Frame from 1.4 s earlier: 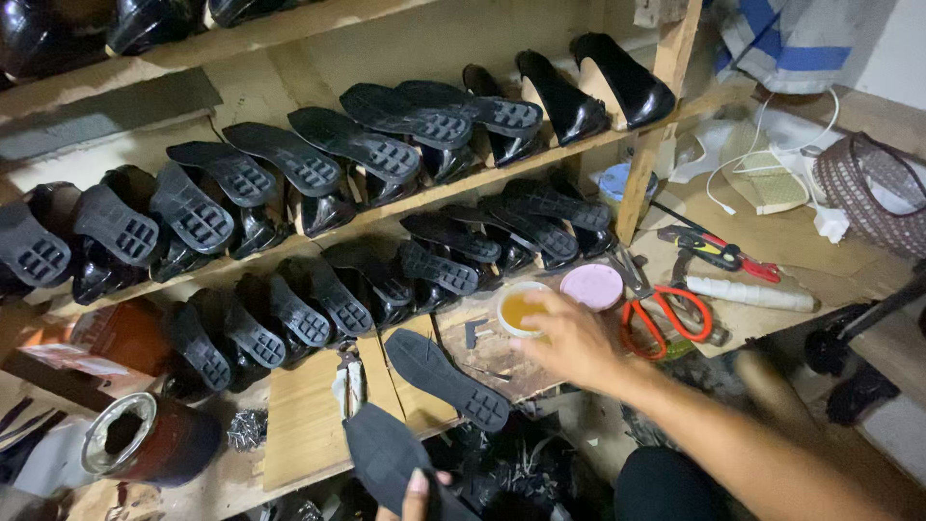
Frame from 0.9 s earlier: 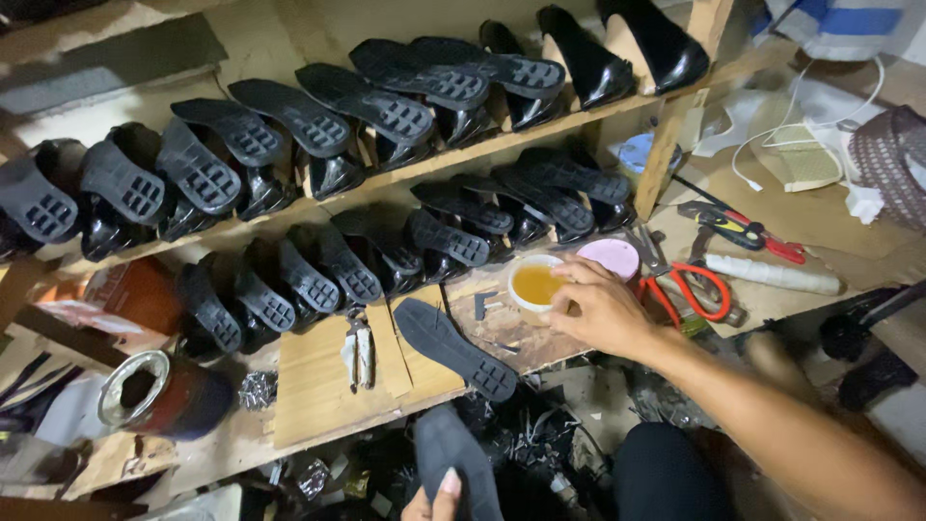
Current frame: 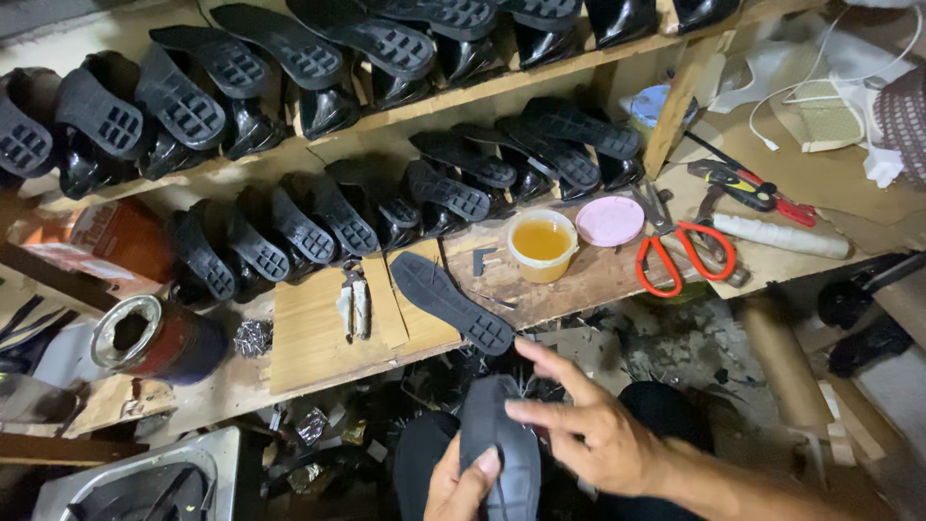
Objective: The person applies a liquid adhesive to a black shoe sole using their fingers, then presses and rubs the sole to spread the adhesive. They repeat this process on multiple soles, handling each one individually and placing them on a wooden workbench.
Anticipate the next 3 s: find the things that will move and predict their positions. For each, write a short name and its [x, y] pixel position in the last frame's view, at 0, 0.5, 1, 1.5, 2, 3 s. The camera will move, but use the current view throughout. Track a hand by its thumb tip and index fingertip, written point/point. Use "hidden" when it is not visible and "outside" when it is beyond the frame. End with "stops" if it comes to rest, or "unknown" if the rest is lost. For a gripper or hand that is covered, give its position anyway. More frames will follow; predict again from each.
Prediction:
black rubber shoe sole: [502, 466] [491, 438] [509, 450] [490, 425] [470, 420] [500, 486]
left hand: [489, 456]/[493, 408] [487, 432]/[484, 396] [504, 487]/[509, 418] [486, 460]/[486, 401] [497, 467]/[467, 411] [498, 484]/[479, 434]
right hand: [550, 431]/[511, 416] [541, 488]/[523, 442] [558, 458]/[517, 439] [563, 467]/[530, 462] [555, 458]/[545, 397] [537, 277]/[543, 240]

